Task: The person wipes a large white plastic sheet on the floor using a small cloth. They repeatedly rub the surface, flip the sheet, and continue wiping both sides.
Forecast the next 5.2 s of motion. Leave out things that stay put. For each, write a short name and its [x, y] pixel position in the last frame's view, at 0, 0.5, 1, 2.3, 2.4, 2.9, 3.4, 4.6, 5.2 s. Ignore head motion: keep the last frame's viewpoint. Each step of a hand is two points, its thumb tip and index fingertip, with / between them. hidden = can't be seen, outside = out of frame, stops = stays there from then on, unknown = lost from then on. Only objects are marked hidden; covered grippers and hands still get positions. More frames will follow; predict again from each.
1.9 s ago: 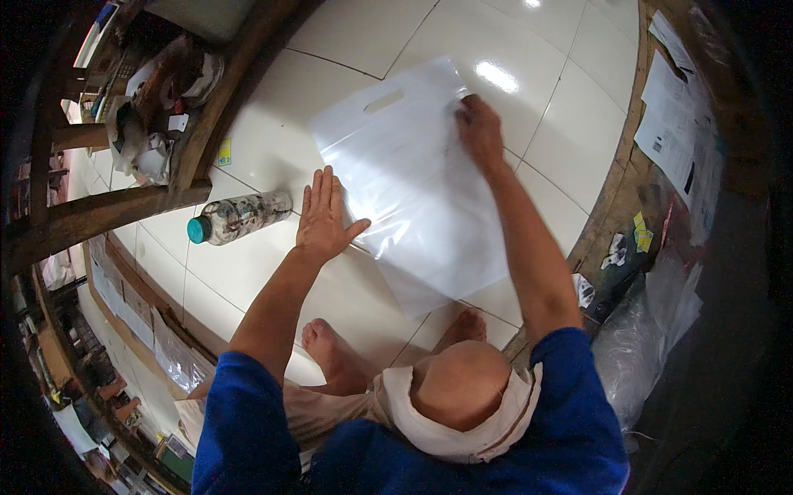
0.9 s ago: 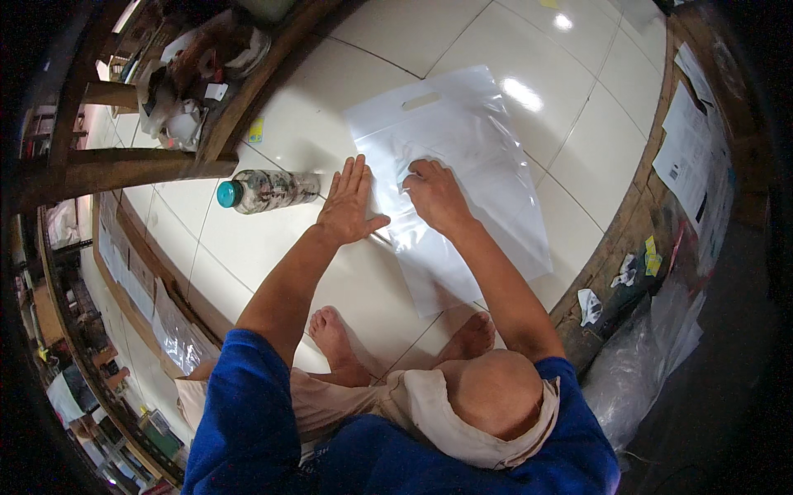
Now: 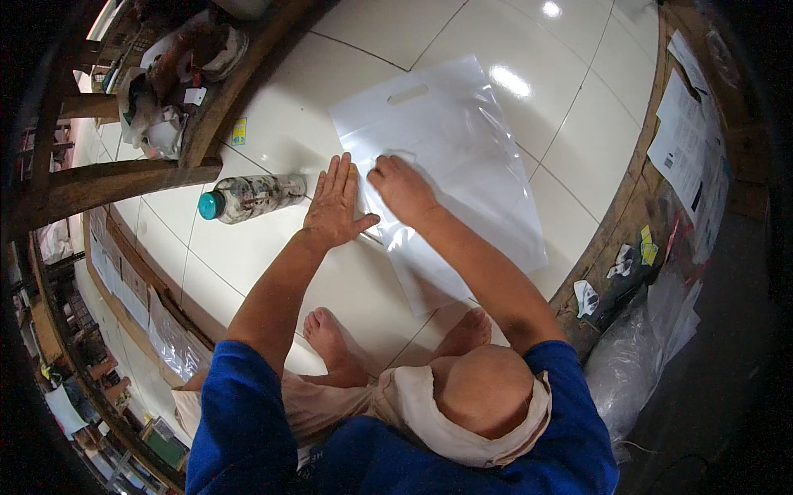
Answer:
small white wiping cloth: [373, 172] [387, 150] [411, 132] [419, 158] [410, 163] [407, 186] [421, 215] [392, 159] [378, 172]
left hand: [374, 218]/[351, 164] [375, 218]/[350, 164] [374, 220]/[349, 166] [377, 183]/[352, 153] [390, 174]/[383, 162] [383, 181]/[385, 166] [408, 199]/[415, 199] [376, 215]/[355, 163] [377, 214]/[355, 162]
right hand: [385, 180]/[382, 171] [401, 158]/[394, 148] [411, 145]/[406, 136] [431, 171]/[433, 144] [424, 177]/[427, 148] [426, 189]/[425, 180] [421, 207]/[417, 197] [400, 173]/[397, 165] [397, 179]/[392, 172]

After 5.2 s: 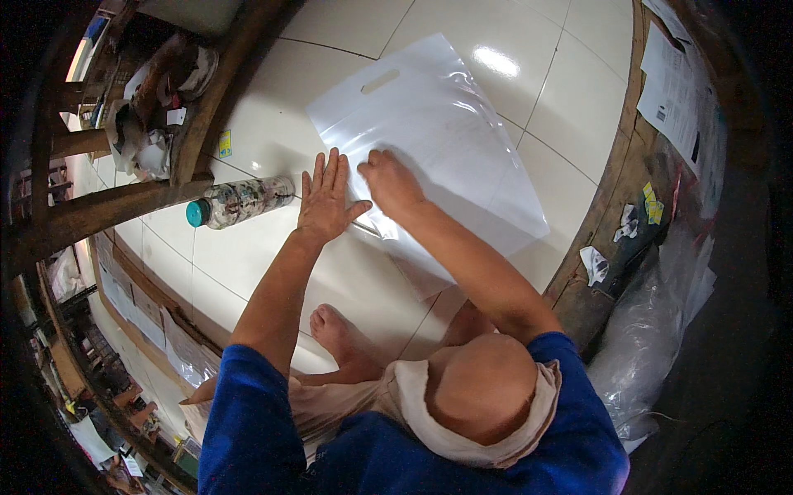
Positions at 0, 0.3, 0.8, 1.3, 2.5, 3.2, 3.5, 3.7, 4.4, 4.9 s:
small white wiping cloth: [368, 161] [489, 106] hidden hidden hidden [438, 169] [431, 185] [426, 189] [451, 199] [437, 207]
right hand: [387, 166]/[381, 160] [488, 119]/[485, 113] [460, 132]/[459, 126] [431, 146]/[433, 143] [466, 137]/[464, 131] [444, 169]/[442, 144] [438, 185]/[431, 165] [440, 186]/[431, 173] [468, 177]/[462, 176] [441, 217]/[436, 203]

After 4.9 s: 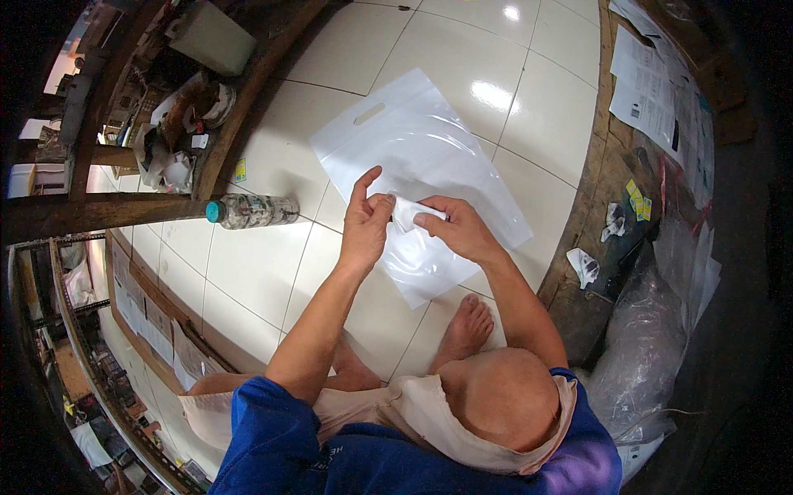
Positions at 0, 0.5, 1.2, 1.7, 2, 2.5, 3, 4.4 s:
small white wiping cloth: [414, 214] [417, 212] [443, 183] [481, 170] [496, 144] [506, 158] [479, 172] [469, 138]
pale green plastic jug with green cap: [213, 38] [213, 38] [213, 38] [213, 38] [304, 26] [410, 139] [366, 138] [364, 92]
left hand: [395, 197]/[390, 175] [404, 201]/[412, 199] [364, 131]/[360, 132] [205, 34]/[184, 35] [293, 32]/outside [423, 164]/[440, 103] [417, 176]/[454, 123] [345, 98]/[337, 52]
right hand: [417, 222]/[415, 213] [428, 209]/[416, 210] [444, 180]/[442, 170] [480, 166]/[480, 153] [496, 142]/[493, 130] [504, 153]/[501, 139] [465, 172]/[463, 159] [471, 134]/[467, 118]

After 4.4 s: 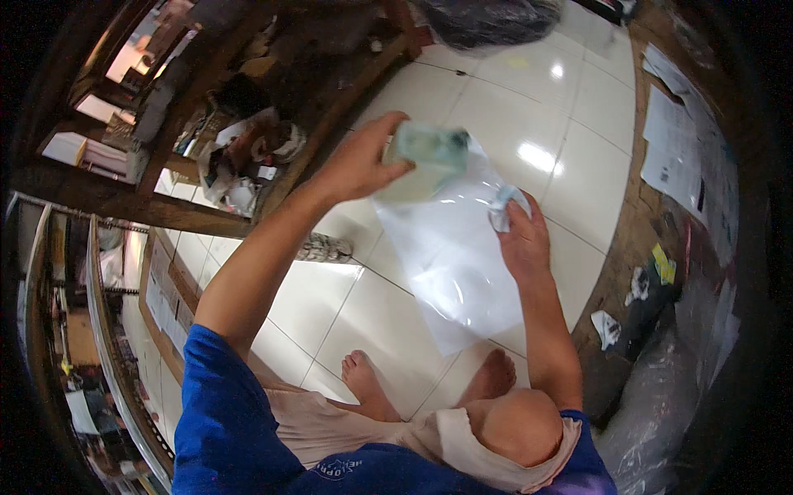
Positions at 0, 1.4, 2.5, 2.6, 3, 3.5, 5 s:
small white wiping cloth: [508, 207] [455, 266] [440, 263] [441, 259] [447, 265] [421, 296] [512, 199]
pale green plastic jug with green cap: [421, 161] [290, 102] stops
left hand: [405, 164]/[400, 121] [388, 207]/[379, 181] [408, 281]/[389, 239] [410, 283]/[391, 240] [419, 301]/[395, 253] [416, 301]/[392, 253] unknown
right hand: [509, 204]/[508, 188] [452, 267]/[447, 259] [445, 276]/[442, 275] [445, 272]/[442, 270] [450, 268]/[451, 264] [430, 293]/[426, 286] [510, 206]/[510, 198]

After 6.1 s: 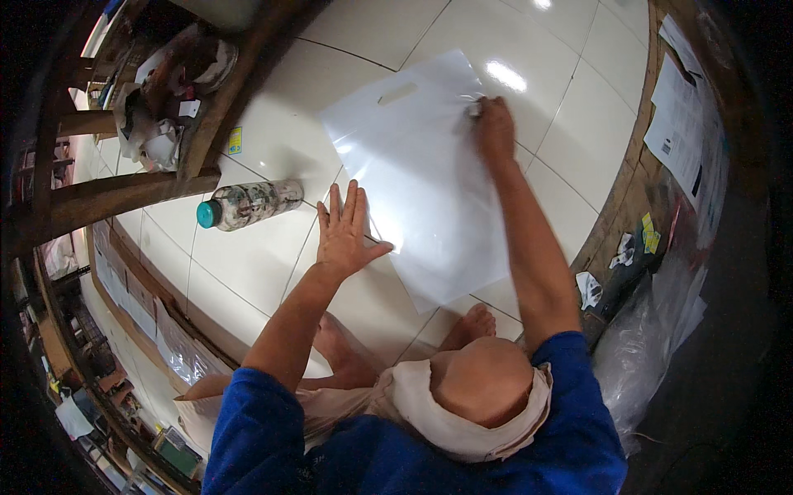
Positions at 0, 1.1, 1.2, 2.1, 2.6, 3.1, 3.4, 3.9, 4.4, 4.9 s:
small white wiping cloth: [476, 109] [360, 174] [436, 112] [491, 135] [538, 270] [474, 151] [501, 240] [463, 163] [505, 263] [486, 237]
right hand: [463, 118]/[467, 111] [375, 169]/[371, 164] [436, 122]/[433, 119] [495, 143]/[485, 138] [545, 277]/[531, 263] [482, 162]/[468, 155] [516, 248]/[500, 239] [472, 174]/[461, 169] [510, 268]/[495, 260] [495, 245]/[483, 241]

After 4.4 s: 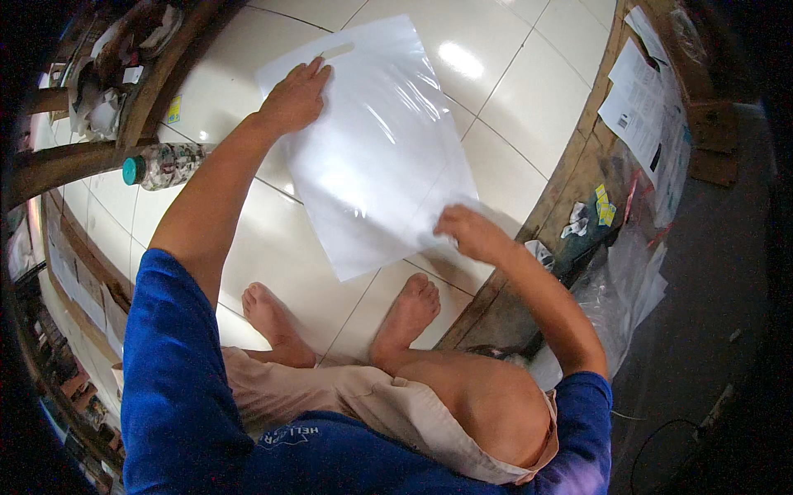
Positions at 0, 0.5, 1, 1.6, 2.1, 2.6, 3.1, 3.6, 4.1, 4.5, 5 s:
small white wiping cloth: [446, 230] [426, 203] [356, 89] [423, 251] [362, 169] [340, 142] [371, 252] [316, 165] [297, 130] [322, 225] [366, 248]
left hand: [313, 93]/[323, 65] [287, 129]/[289, 92] [282, 136]/[283, 97] [286, 150]/[284, 97] [289, 159]/[286, 99] [288, 156]/[286, 97] [289, 156]/[288, 98] [270, 133]/[279, 89] [289, 105]/[295, 88] [292, 102]/[296, 93] [293, 141]/[275, 106]
right hand: [452, 236]/[436, 227] [435, 211]/[423, 207] [368, 98]/[354, 93] [430, 249]/[417, 246] [368, 176]/[362, 174] [348, 156]/[344, 154] [378, 248]/[369, 243] [317, 173]/[319, 169] [305, 142]/[303, 142] [328, 236]/[321, 230] [369, 257]/[354, 244]

